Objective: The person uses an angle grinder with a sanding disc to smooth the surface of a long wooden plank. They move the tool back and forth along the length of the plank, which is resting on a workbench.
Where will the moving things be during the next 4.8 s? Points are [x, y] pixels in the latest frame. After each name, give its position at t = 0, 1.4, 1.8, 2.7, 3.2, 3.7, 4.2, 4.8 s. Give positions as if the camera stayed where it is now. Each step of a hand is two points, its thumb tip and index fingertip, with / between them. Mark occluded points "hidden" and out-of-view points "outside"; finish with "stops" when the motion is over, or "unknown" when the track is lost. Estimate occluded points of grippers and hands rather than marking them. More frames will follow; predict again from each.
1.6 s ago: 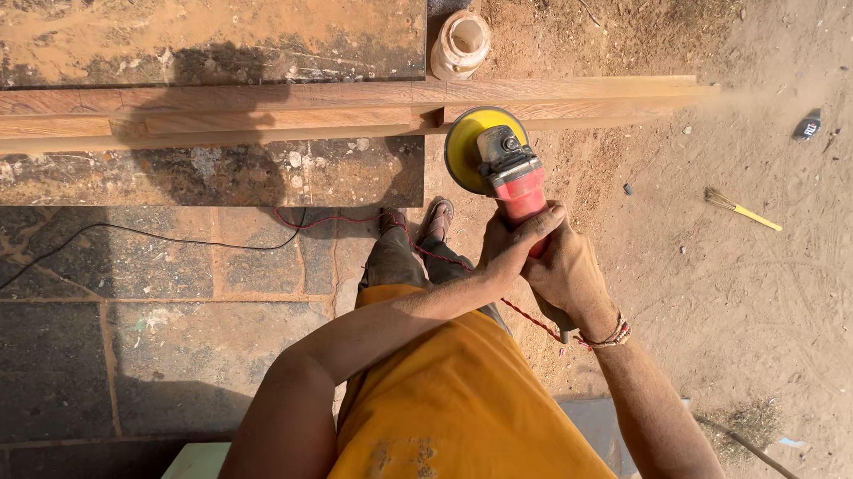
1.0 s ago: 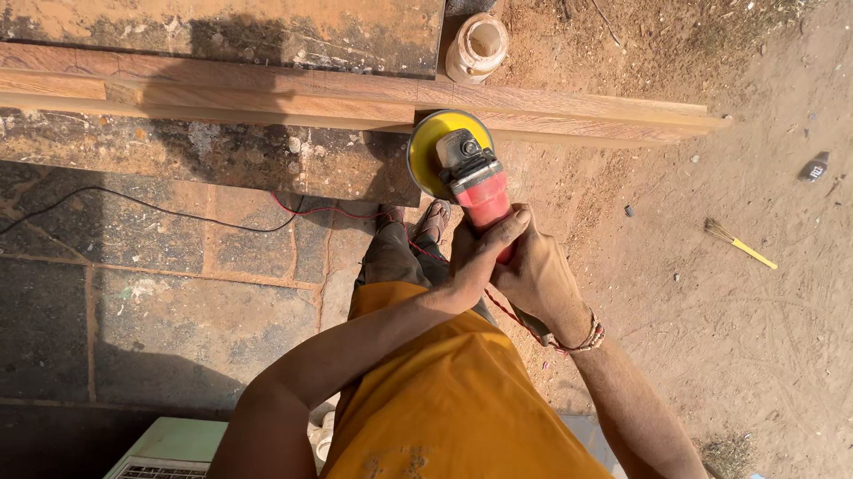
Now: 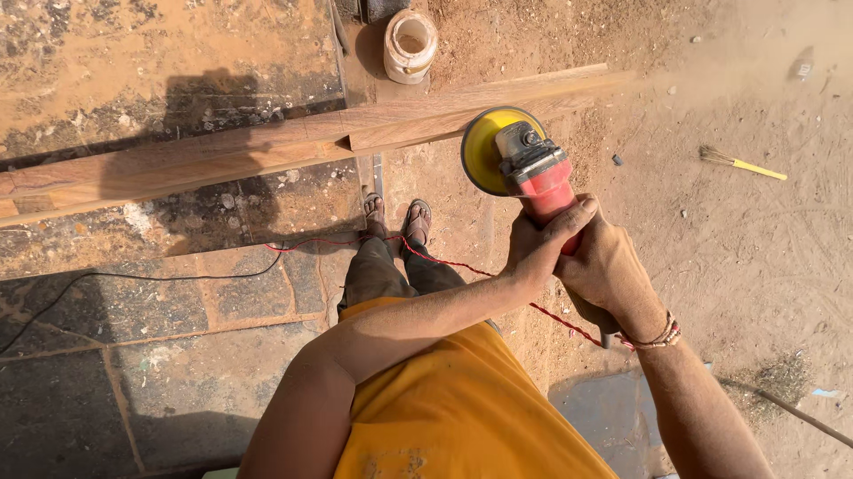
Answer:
red angle grinder with yellow disc: [541, 180] [643, 170] [565, 185] [553, 183] [396, 202] [413, 201] [620, 170] [614, 175]
left hand: [586, 210]/[586, 200] [676, 209]/[663, 210] [598, 218]/[593, 212] [580, 224]/[579, 214] [443, 221]/[444, 215] [456, 217]/[450, 210] [664, 201]/[657, 198] [652, 211]/[638, 210]
right hand: [552, 248]/[570, 211] [618, 232]/[647, 209] [556, 247]/[580, 219] [529, 251]/[556, 224] [431, 262]/[437, 221] [446, 258]/[456, 215] [616, 225]/[637, 204] [596, 236]/[620, 214]

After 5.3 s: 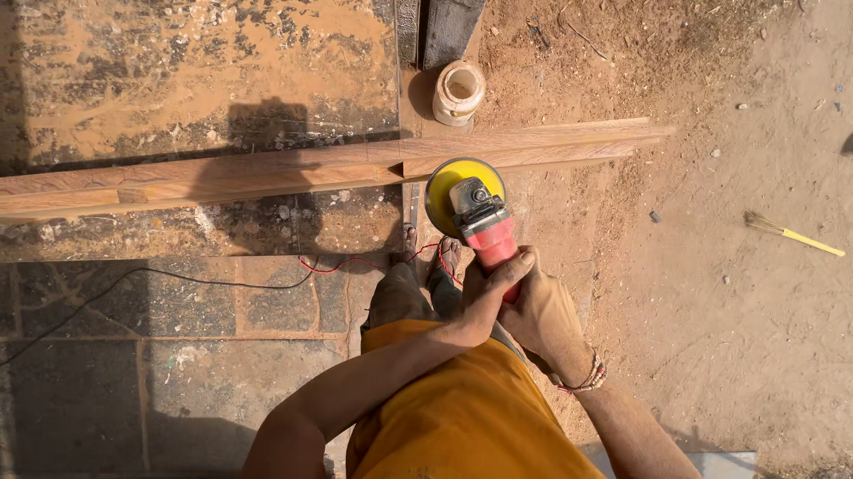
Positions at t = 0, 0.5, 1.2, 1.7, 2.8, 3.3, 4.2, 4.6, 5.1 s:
red angle grinder with yellow disc: [489, 232] [542, 226] [443, 224] [656, 215] [429, 232] [252, 203] [526, 191] [541, 194] [271, 199]
left hand: [523, 259]/[522, 251] [571, 264]/[573, 256] [484, 245]/[484, 240] [698, 248]/[694, 246] [458, 262]/[466, 251] [283, 223]/[303, 216] [550, 231]/[559, 226] [566, 234]/[569, 226] [305, 217]/[324, 204]
right hand: [500, 290]/[516, 255] [535, 291]/[560, 260] [471, 280]/[487, 252] [648, 275]/[672, 250] [446, 291]/[460, 259] [308, 268]/[314, 222] [513, 264]/[536, 235] [506, 258]/[548, 208] [319, 259]/[314, 189]

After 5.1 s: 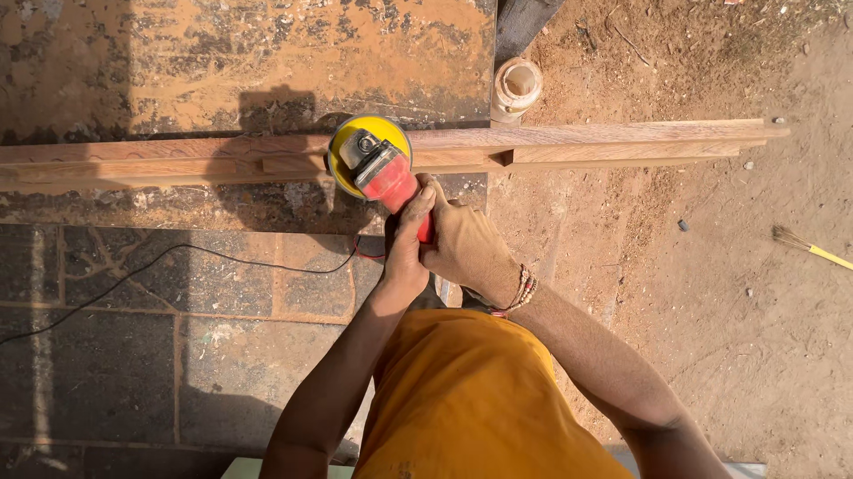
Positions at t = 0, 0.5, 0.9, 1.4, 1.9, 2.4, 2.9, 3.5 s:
red angle grinder with yellow disc: [388, 178] [571, 182] [665, 184] [787, 199] [754, 190] [751, 192] [615, 186] [301, 176]
left hand: [424, 197]/[433, 186] [604, 217]/[601, 210] [700, 223]/[692, 220] [812, 240]/[788, 241] [783, 231]/[767, 227] [779, 231]/[755, 232] [640, 222]/[630, 219] [336, 195]/[351, 184]
right hand: [428, 239]/[430, 170] [559, 246]/[591, 196] [645, 251]/[684, 204] [731, 250]/[777, 230] [722, 247]/[757, 222] [705, 249]/[739, 233] [593, 252]/[616, 240] [341, 244]/[351, 202]

